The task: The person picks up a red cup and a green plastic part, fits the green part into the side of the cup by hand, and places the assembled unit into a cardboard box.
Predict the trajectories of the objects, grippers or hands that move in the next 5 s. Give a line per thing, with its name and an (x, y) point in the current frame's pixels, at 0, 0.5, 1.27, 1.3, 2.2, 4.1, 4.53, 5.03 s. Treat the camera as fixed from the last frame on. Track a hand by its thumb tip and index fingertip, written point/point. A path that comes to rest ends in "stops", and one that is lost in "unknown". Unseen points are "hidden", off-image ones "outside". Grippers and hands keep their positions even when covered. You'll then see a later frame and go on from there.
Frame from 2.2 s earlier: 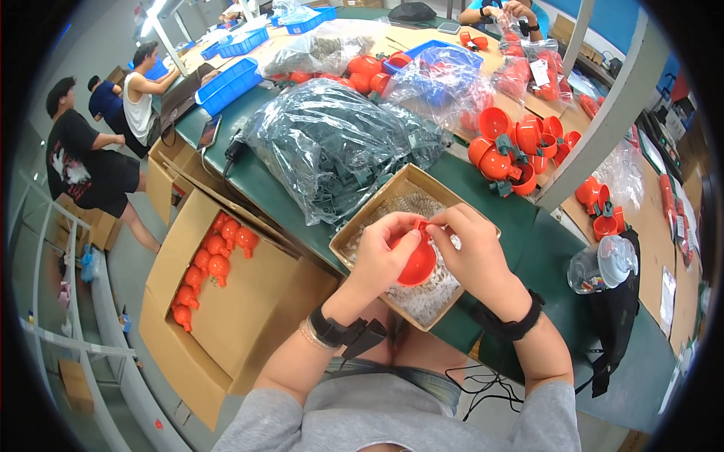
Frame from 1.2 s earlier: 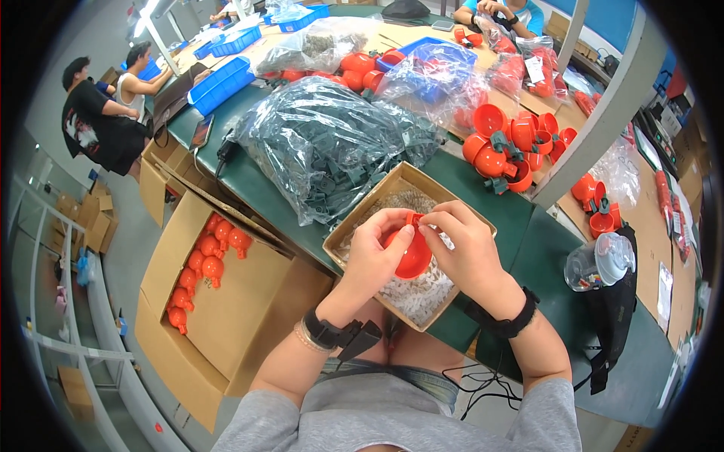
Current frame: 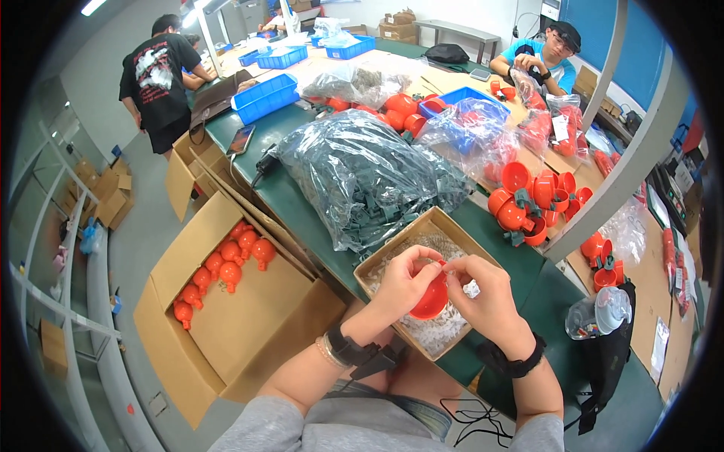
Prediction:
red plastic cup: (430, 297) (432, 297) (431, 292) (431, 295) (441, 306) (350, 252) (340, 256) (395, 267)
left hand: (437, 264)/(439, 261) (436, 265)/(442, 259) (436, 265)/(441, 260) (434, 265)/(440, 259) (445, 276)/(450, 260) (356, 254)/(356, 228) (341, 257)/(351, 236) (404, 284)/(417, 243)
right hand: (452, 280)/(452, 268) (449, 277)/(449, 266) (454, 273)/(453, 263) (453, 273)/(452, 262) (455, 275)/(454, 262) (406, 221)/(398, 208) (400, 216)/(391, 204) (458, 242)/(461, 213)

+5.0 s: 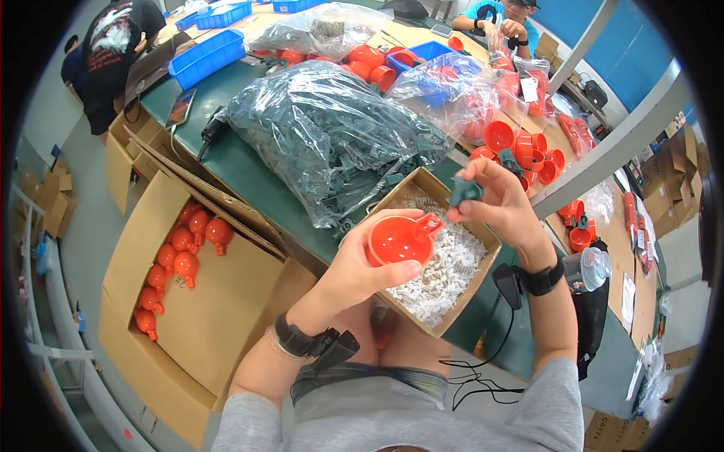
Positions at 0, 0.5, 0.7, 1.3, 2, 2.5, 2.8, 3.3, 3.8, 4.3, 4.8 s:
red plastic cup: (399, 243) (424, 236) (425, 236) (425, 237) (426, 239) (430, 242) (425, 233) (405, 219) hidden hidden hidden
green plastic part: (465, 192) (468, 210) (473, 205) (457, 215) (451, 222) (464, 239) (461, 238) (437, 224) hidden hidden hidden
red plastic cup: (185, 264) (185, 264) (185, 264) (185, 264) (185, 264) (185, 264) (185, 264) (185, 264) (185, 264) (188, 256) (162, 255)
left hand: (418, 264)/(417, 211) (442, 249)/(439, 220) (443, 253)/(438, 222) (446, 255)/(439, 221) (443, 257)/(434, 222) (441, 235)/(439, 229) (450, 253)/(428, 222) (419, 220)/(406, 195) (252, 265)/(255, 263) (202, 262)/(175, 251) (164, 242)/(148, 248)
right hand: (463, 209)/(464, 177) (470, 219)/(478, 196) (482, 209)/(474, 178) (464, 220)/(452, 205) (460, 224)/(447, 209) (450, 255)/(447, 231) (448, 252)/(447, 229) (440, 230)/(428, 212) (498, 196)/(492, 186) (448, 259)/(445, 249) (442, 264)/(440, 260)

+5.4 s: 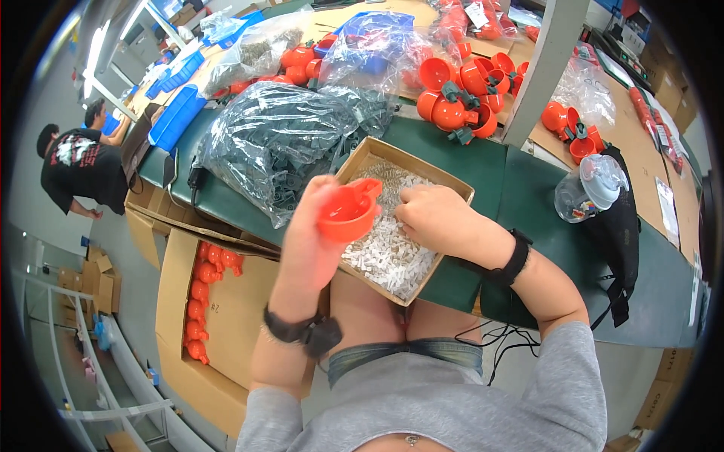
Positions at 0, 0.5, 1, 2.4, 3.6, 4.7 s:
red plastic cup: (347, 212) (371, 214) (383, 219) (388, 221) (358, 218) (383, 240)
left hand: (322, 185)/(338, 183) (358, 188)/(378, 178) (374, 196)/(388, 182) (382, 202)/(392, 185) (350, 183)/(357, 179) (383, 194)/(396, 198)
right hand: (409, 226)/(414, 221) (416, 180)/(410, 177) (412, 182)/(401, 174) (404, 186)/(393, 182) (406, 217)/(395, 207) (403, 183)/(400, 174)

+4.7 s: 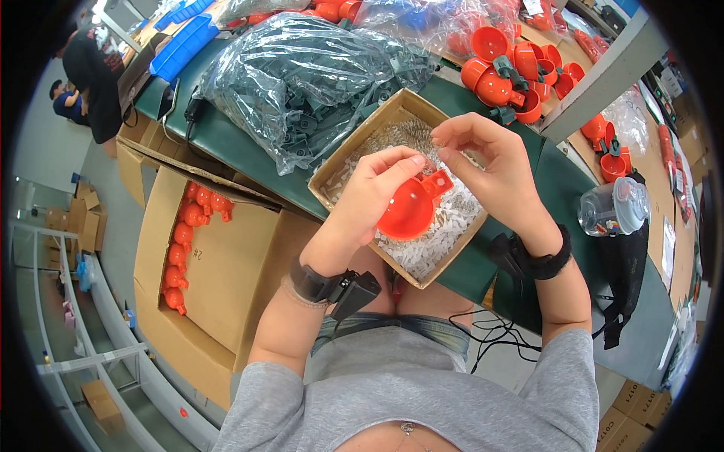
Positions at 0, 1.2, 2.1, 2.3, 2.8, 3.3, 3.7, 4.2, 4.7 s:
red plastic cup: (407, 210) (412, 212) (415, 190) (412, 189) (425, 204) (426, 196) (422, 196) (415, 191) (414, 191)
green plastic part: hidden hidden hidden hidden hidden (459, 113) (485, 141) (476, 138) (453, 156)
left hand: (417, 157)/(429, 164) (429, 165)/(440, 169) (403, 149)/(428, 140) (401, 150)/(433, 147) (423, 160)/(457, 170) (422, 164)/(451, 164) (418, 163)/(446, 160) (399, 147)/(435, 158) (395, 143)/(435, 160)
right hand: (443, 150)/(441, 140) (440, 157)/(434, 129) (442, 164)/(442, 154) (453, 137)/(448, 126) (366, 124)/(368, 116) (471, 90)/(454, 92) (494, 122)/(477, 114) (476, 149)/(461, 128) (460, 163)/(442, 141)

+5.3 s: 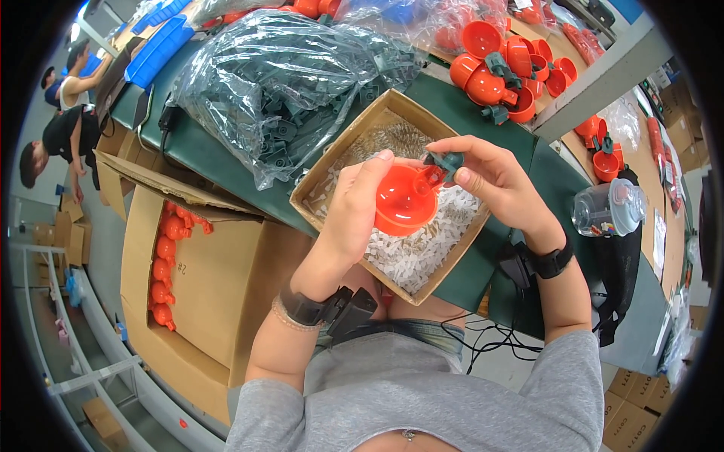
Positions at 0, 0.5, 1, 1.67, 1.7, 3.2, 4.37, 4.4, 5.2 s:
red plastic cup: (405, 200) (397, 206) (405, 186) (424, 133) (446, 101) hidden hidden hidden hidden
green plastic part: (445, 164) (435, 185) (452, 187) (471, 136) (489, 117) hidden hidden hidden hidden
red plastic cup: (203, 224) (203, 224) (203, 224) (203, 224) (203, 224) (202, 209) (316, 266) (333, 258) (406, 193)
left hand: (382, 150)/(424, 167) (375, 162)/(408, 178) (424, 183)/(415, 163) (400, 183)/(384, 137) (392, 188)/(375, 137) (215, 225)/(210, 205) (297, 243)/(309, 236) (312, 229)/(325, 227) (386, 155)/(407, 161)
right hand: (455, 173)/(434, 147) (442, 199)/(421, 172) (439, 207)/(431, 168) (466, 147)/(451, 126) (484, 124)/(472, 104) (427, 209)/(427, 202) (424, 192)/(414, 186) (425, 191)/(415, 185) (435, 156)/(429, 148)

